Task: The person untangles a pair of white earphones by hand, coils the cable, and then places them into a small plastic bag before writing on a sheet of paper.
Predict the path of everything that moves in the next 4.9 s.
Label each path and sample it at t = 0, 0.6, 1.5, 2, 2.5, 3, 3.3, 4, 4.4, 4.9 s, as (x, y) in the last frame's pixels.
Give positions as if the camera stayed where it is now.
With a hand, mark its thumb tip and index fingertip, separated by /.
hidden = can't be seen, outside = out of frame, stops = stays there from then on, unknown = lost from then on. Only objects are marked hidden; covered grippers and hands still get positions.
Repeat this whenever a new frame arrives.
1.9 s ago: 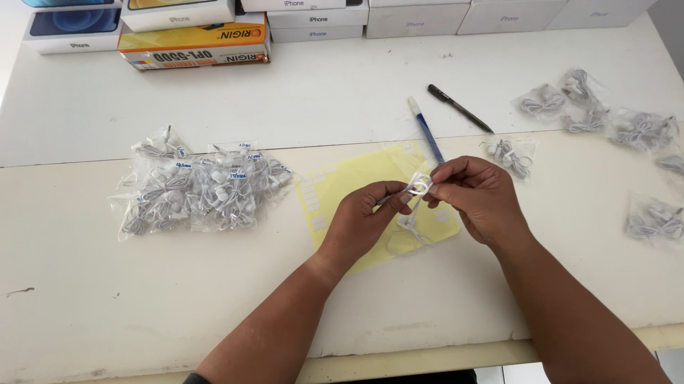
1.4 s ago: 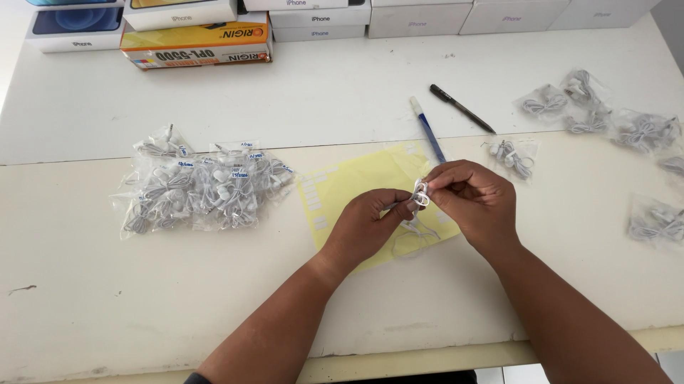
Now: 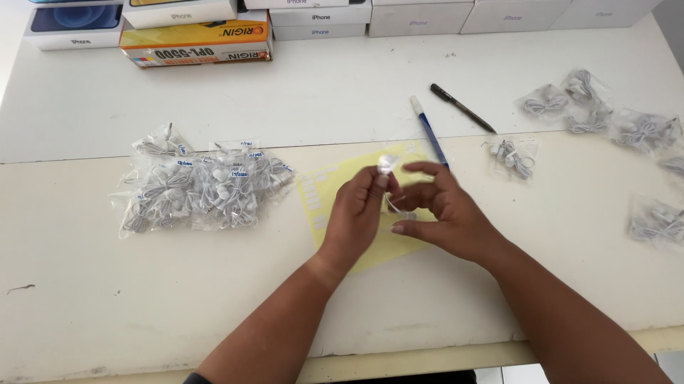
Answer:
white earphones: (387, 174) (416, 187) (419, 198) (365, 163) (375, 164) (418, 198) (422, 201) (384, 168) (402, 177) (414, 189)
thin twist tie: hidden hidden hidden hidden hidden hidden hidden (437, 180) (428, 183) (413, 204)
left hand: (386, 177)/(397, 186) (407, 188)/(400, 203) (419, 205)/(417, 201) (372, 170)/(385, 170) (378, 172)/(392, 182) (418, 206)/(415, 218) (413, 213)/(407, 208) (376, 182)/(383, 194) (393, 188)/(394, 203) (403, 199)/(399, 215)
right hand: (397, 234)/(406, 169) (440, 188)/(437, 182) (428, 191)/(428, 187) (423, 192)/(423, 181) (396, 231)/(391, 184) (423, 200)/(419, 182) (430, 197)/(427, 189) (456, 186)/(456, 180) (437, 183)/(438, 176) (418, 202)/(411, 190)

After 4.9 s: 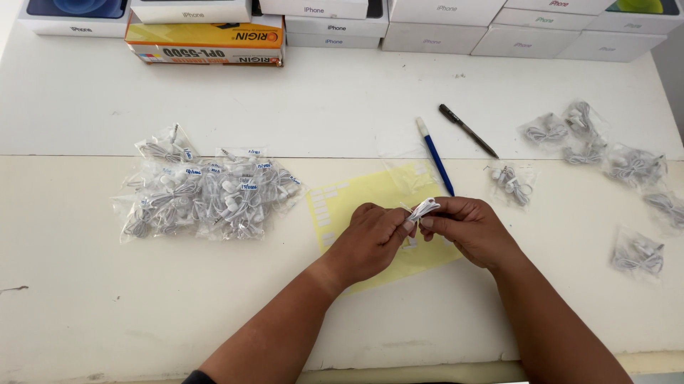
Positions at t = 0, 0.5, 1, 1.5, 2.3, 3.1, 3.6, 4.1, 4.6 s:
white earphones: (420, 212) (426, 216) (431, 221) (441, 227) (427, 207) (407, 203) (395, 194) (391, 201) (382, 205)
small clear plastic bag: (408, 174) (408, 174) (408, 174) (408, 174) (408, 174) (408, 174) (408, 174) (463, 183) (356, 170)
thin twist tie: (417, 225) (425, 232) (416, 226) (431, 238) (416, 210) hidden hidden hidden hidden
left hand: (410, 224)/(404, 236) (414, 223)/(408, 246) (420, 229)/(412, 253) (428, 230)/(433, 254) (410, 210)/(405, 208) (398, 201)/(409, 225) (393, 202)/(378, 190) (397, 201)/(391, 179) (364, 176)/(329, 146)
right hand: (422, 223)/(416, 211) (432, 235)/(420, 223) (416, 240)/(411, 226) (436, 237)/(428, 237) (418, 220)/(417, 213) (419, 224)/(419, 210) (420, 199)/(418, 178) (468, 187)/(471, 184) (393, 233)/(385, 213)

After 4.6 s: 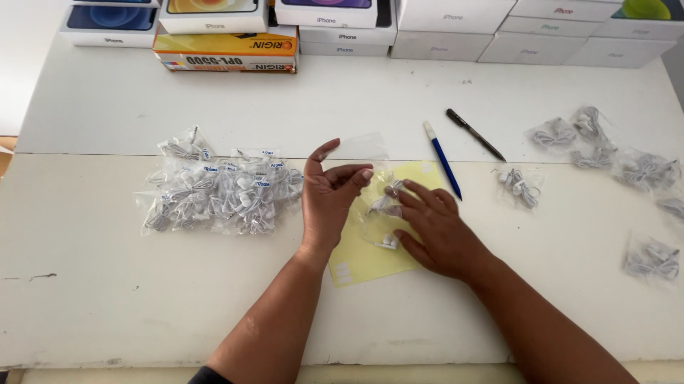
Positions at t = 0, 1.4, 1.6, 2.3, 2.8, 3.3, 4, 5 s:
white earphones: (388, 203) (449, 208) (448, 207) (445, 212) (449, 212) (475, 185) (439, 210) (418, 224)
small clear plastic bag: (363, 169) (401, 247) (397, 243) (393, 240) (387, 239) (398, 236) (402, 242) (405, 246)
left hand: (370, 174)/(337, 145) (415, 236)/(409, 209) (409, 233)/(408, 213) (404, 223)/(404, 208) (402, 218)/(397, 222) (402, 208)/(403, 206) (411, 215)/(414, 213) (420, 224)/(420, 219)
right hand: (399, 230)/(391, 210) (479, 184)/(478, 179) (476, 184)/(473, 178) (466, 186)/(460, 188) (457, 217)/(450, 208) (490, 188)/(486, 177) (446, 219)/(445, 205) (423, 233)/(423, 207)

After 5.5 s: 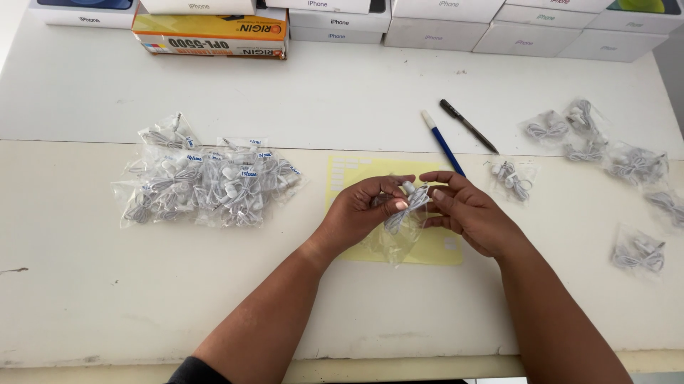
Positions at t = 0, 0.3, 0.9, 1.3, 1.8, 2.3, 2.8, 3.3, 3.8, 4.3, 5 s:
white earphones: (407, 209) (408, 208) (401, 223) (397, 226) (398, 225) (395, 231) (396, 233) (405, 207) (395, 204) (401, 198) (394, 215)
small clear plastic bag: (401, 231) (399, 229) (397, 231) (394, 230) (395, 230) (392, 232) (394, 233) (404, 211) (389, 206) (394, 198) (391, 216)
left hand: (407, 205)/(407, 201) (408, 211)/(409, 206) (414, 215)/(415, 208) (409, 207)/(412, 198) (411, 207)/(410, 201) (408, 205)/(409, 199) (413, 207)/(412, 202) (394, 193)/(394, 165) (383, 185)/(383, 163) (380, 177)/(386, 174) (364, 199)/(381, 196)
right hand: (436, 194)/(424, 178) (441, 188)/(441, 172) (421, 207)/(424, 199) (414, 215)/(413, 187) (411, 221)/(432, 178) (399, 228)/(413, 191) (399, 224)/(411, 192) (408, 209)/(409, 190) (411, 187)/(415, 180) (415, 178)/(420, 171) (402, 188)/(407, 189)

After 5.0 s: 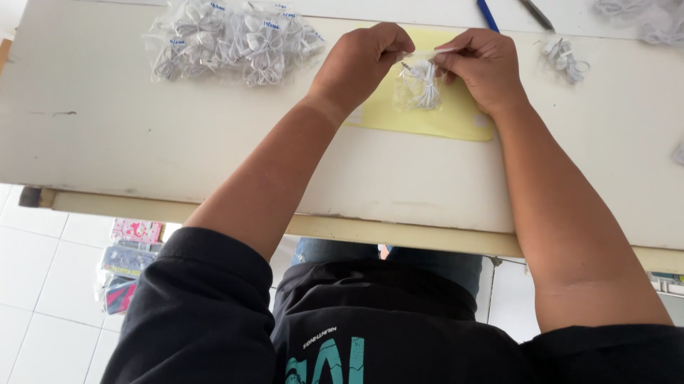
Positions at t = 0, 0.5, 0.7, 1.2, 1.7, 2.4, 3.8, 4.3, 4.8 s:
white earphones: (421, 84) (415, 77) (415, 76) (413, 79) (419, 82) (422, 79) (416, 72) (432, 68) (452, 47)
small clear plastic bag: (417, 85) (412, 77) (412, 76) (411, 79) (414, 84) (415, 79) (413, 73) (428, 70) (449, 49)
left hand: (390, 55)/(408, 53) (395, 54)/(394, 26) (397, 56)/(390, 17) (400, 65)/(396, 43) (392, 59)/(397, 47) (406, 73)/(414, 49) (405, 76)/(406, 54) (412, 72)/(393, 6) (415, 54)/(412, 35)
right hand: (433, 58)/(439, 57) (436, 54)/(438, 48) (428, 49)/(432, 41) (425, 74)/(430, 57) (444, 69)/(445, 61) (430, 81)/(432, 44) (450, 67)/(437, 71) (449, 55)/(439, 65) (462, 31)/(471, 46)

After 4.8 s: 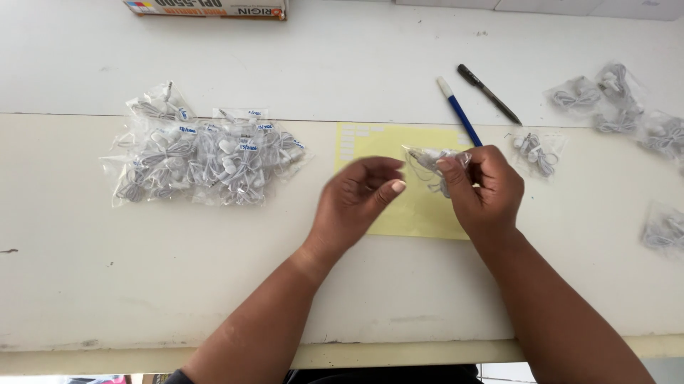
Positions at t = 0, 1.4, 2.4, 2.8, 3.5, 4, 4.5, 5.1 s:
white earphones: (436, 169) (413, 198) (411, 191) (406, 185) (367, 151) (362, 147) (380, 179) (377, 182)
small clear plastic bag: (433, 171) (417, 199) (413, 192) (408, 186) (370, 147) (364, 143) (383, 177) (382, 178)
blue pen with white cap: (461, 114) (461, 114) (461, 114) (461, 114) (489, 87) (472, 232) (513, 138) (492, 118)
yellow label sheet: (405, 179) (405, 179) (405, 179) (405, 179) (405, 179) (404, 196) (406, 214) (406, 214)
left hand: (402, 183)/(396, 159) (397, 177)/(396, 178) (406, 205)/(389, 150) (398, 188)/(390, 169) (359, 150)/(353, 133) (347, 144)/(343, 131) (369, 171)/(367, 160) (365, 171)/(363, 163)
right hand: (444, 156)/(454, 167) (456, 168)/(445, 174) (422, 181)/(420, 170) (413, 203)/(416, 169) (484, 130)/(493, 125) (422, 216)/(417, 209) (482, 110)/(450, 134) (422, 112)/(439, 130)

